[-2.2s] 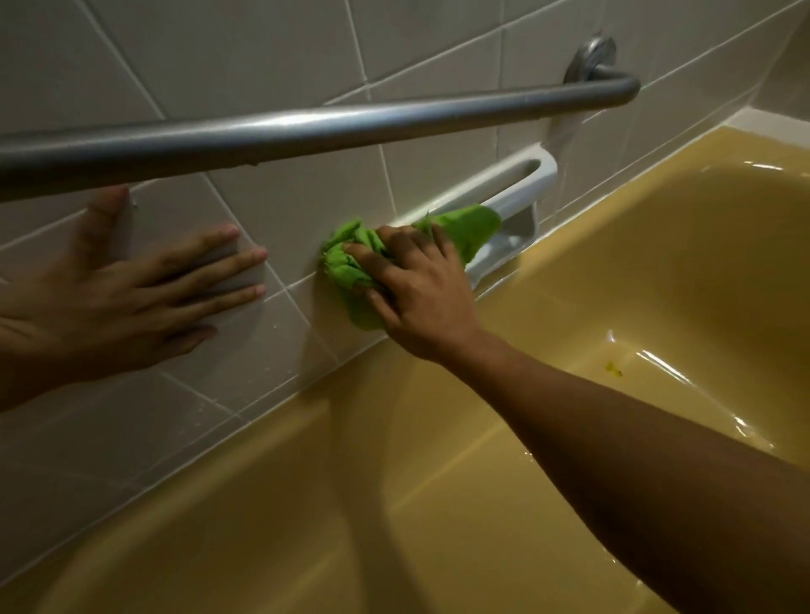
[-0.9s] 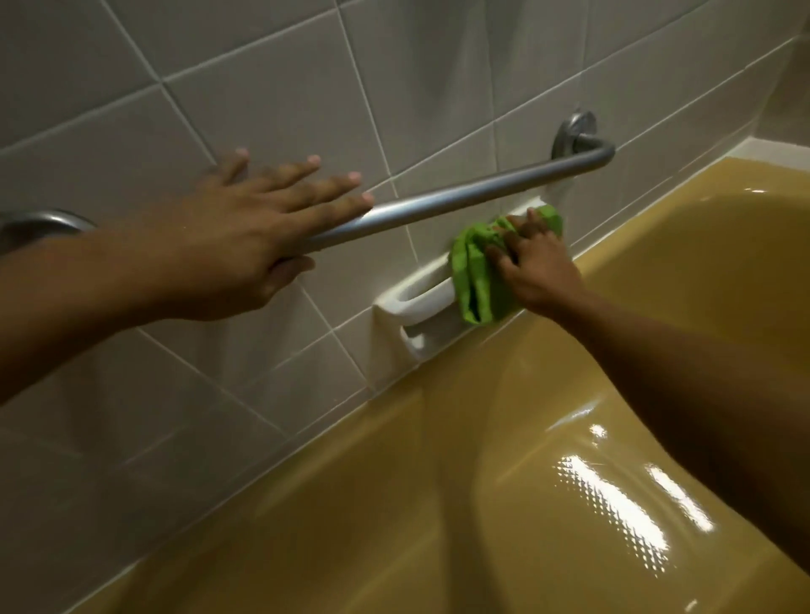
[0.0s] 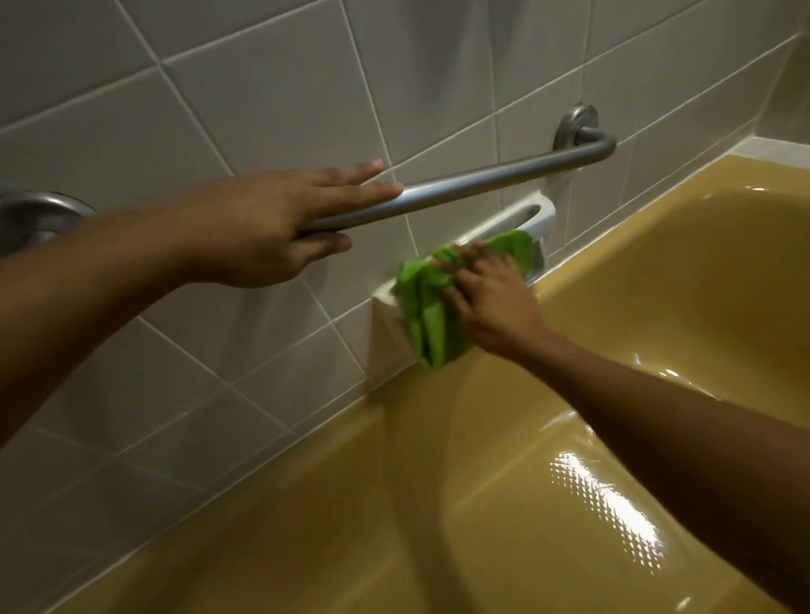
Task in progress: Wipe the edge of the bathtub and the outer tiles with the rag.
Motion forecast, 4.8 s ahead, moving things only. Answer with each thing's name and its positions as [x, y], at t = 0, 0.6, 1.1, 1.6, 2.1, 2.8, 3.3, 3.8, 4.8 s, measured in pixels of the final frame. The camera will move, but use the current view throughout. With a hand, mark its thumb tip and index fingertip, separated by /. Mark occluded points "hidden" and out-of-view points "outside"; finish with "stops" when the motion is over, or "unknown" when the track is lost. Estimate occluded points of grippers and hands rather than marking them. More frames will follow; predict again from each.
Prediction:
green rag: [449, 289] [439, 321] [431, 389] [379, 413] [385, 405] [381, 413] [364, 426] [335, 448] [301, 465]
left hand: [354, 240]/[407, 171] [286, 286]/[346, 239] [233, 546]/[259, 498] [227, 542]/[260, 504] [209, 558]/[248, 514] [182, 585]/[224, 536] [183, 582]/[224, 534] [164, 604]/[194, 550] outside/[154, 575]
right hand: [446, 282]/[444, 270] [457, 316]/[451, 291] [444, 380]/[445, 361] [347, 440]/[353, 403] [362, 419]/[376, 384] [369, 422]/[373, 392] [334, 448]/[336, 414] [316, 478]/[304, 443] [293, 498]/[264, 477]

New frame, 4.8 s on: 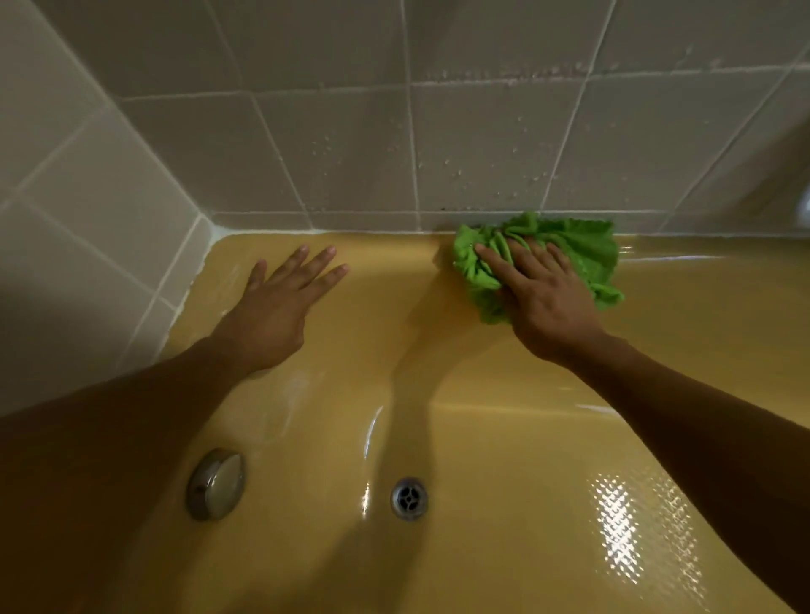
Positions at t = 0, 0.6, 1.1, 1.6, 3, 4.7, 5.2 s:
green rag: [537, 257] [487, 259] [552, 258] [438, 253] [283, 257] [288, 249] [238, 281]
left hand: [294, 311]/[341, 262] [295, 322]/[323, 274] [304, 315]/[329, 267] [274, 328]/[306, 272] [180, 477]/[197, 427] [157, 493]/[172, 441] unknown
right hand: [504, 284]/[485, 243] [451, 285]/[424, 249] [521, 286]/[501, 246] [401, 278]/[373, 246] [232, 248]/[220, 233] [252, 272]/[240, 242] [184, 306]/[185, 291]

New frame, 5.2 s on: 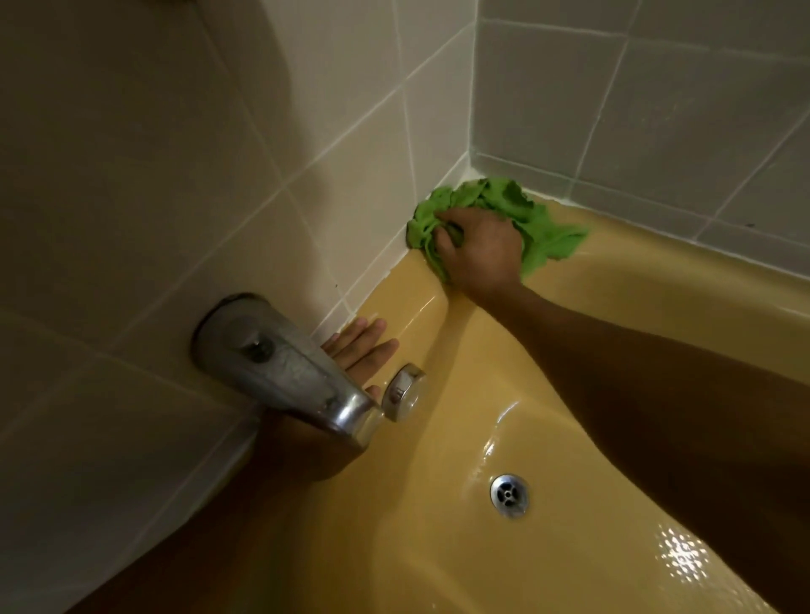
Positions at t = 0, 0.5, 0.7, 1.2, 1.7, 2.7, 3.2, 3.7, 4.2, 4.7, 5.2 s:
green rag: [491, 223] [461, 250] [497, 212] [413, 288] [426, 283] [346, 396] [288, 464] [261, 495] [262, 496] outside outside
right hand: [439, 227]/[439, 215] [430, 279]/[420, 247] [452, 229]/[458, 191] [380, 308]/[380, 296] [387, 317]/[388, 279] [312, 426]/[312, 368] [247, 531]/[242, 463] [240, 562]/[228, 500] [221, 562]/[228, 473] outside outside

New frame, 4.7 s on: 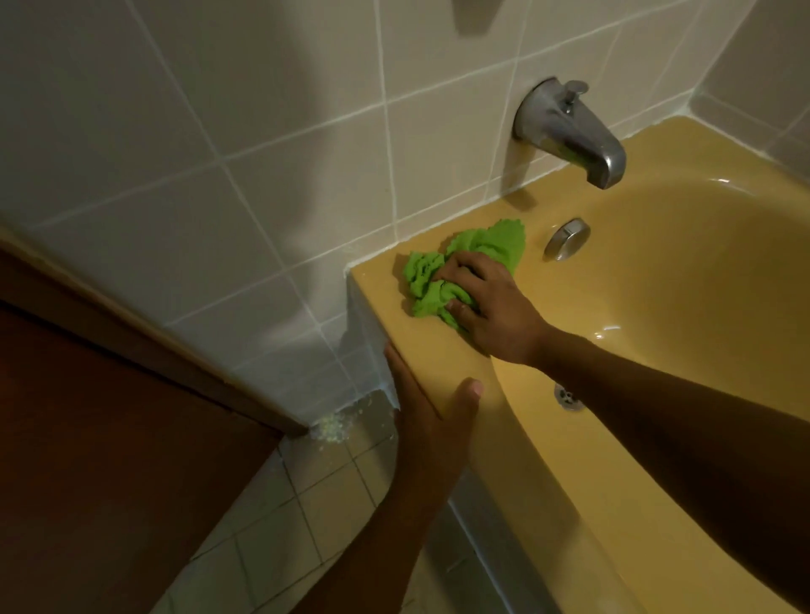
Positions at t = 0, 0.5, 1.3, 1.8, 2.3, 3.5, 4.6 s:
green rag: [461, 268] [444, 270] [445, 301] [446, 339] [464, 374] [542, 535] outside
left hand: [481, 386]/[391, 337] [476, 390]/[392, 336] [365, 307]/[375, 281] [371, 299]/[393, 273] [397, 320]/[400, 265] [492, 331]/[490, 276] [558, 499]/[552, 475]
right hand: [448, 301]/[437, 275] [417, 308]/[397, 276] [435, 342]/[421, 312] [449, 382]/[434, 342] [427, 400]/[424, 349] [473, 537]/[532, 482] outside

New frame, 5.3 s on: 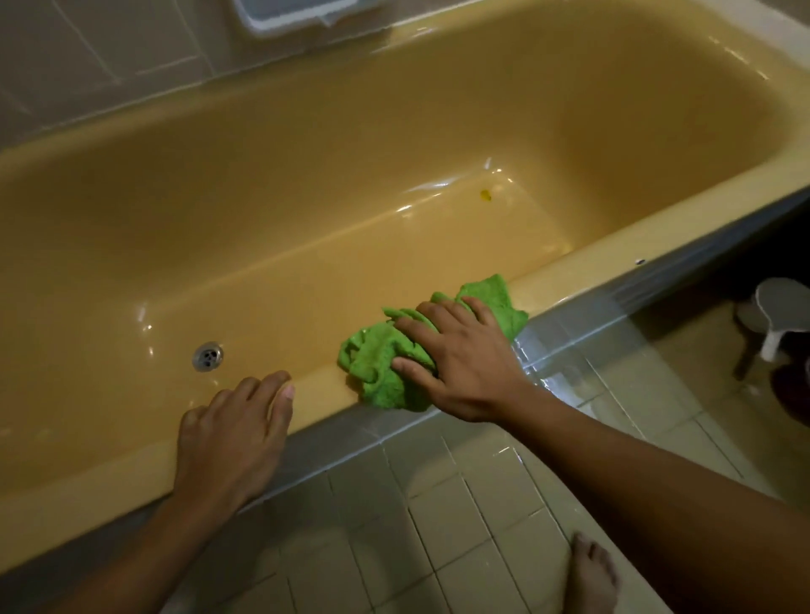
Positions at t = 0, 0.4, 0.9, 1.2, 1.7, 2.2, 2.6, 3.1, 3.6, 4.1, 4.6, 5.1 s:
green rag: [428, 342] [484, 312] [497, 309] [518, 297] [630, 244] [716, 201] [709, 208] [787, 166] outside outside outside outside
left hand: [288, 388]/[288, 378] [347, 356]/[339, 355] [402, 333]/[391, 332] [448, 310]/[437, 316] [491, 284]/[479, 303] [609, 248]/[579, 240] [619, 253]/[599, 238] [729, 200]/[705, 174] [797, 176]/[791, 141] outside [779, 184]/[790, 148] [800, 180]/[797, 152]
right hand: [402, 355]/[405, 322] [459, 309]/[463, 297] [464, 323]/[471, 294] [501, 303]/[500, 279] [613, 234]/[605, 234] [686, 194]/[671, 184] [681, 233]/[667, 210] [766, 172]/[750, 166] outside outside outside outside

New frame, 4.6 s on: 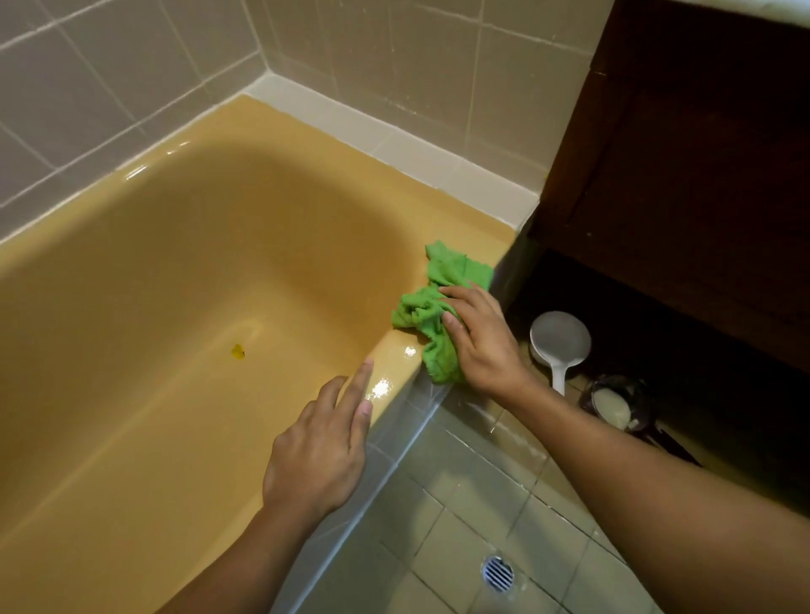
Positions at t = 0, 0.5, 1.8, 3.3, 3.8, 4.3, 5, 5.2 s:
green rag: [440, 304] [456, 295] [470, 308] [488, 325] [460, 368] [443, 394] [475, 342] [480, 334]
left hand: [367, 403]/[366, 352] [384, 392]/[383, 342] [428, 330]/[435, 294] [452, 308]/[443, 280] unknown
right hand: [446, 313]/[439, 298] [438, 307]/[450, 282] [463, 318]/[479, 299] [453, 335]/[482, 301] unknown

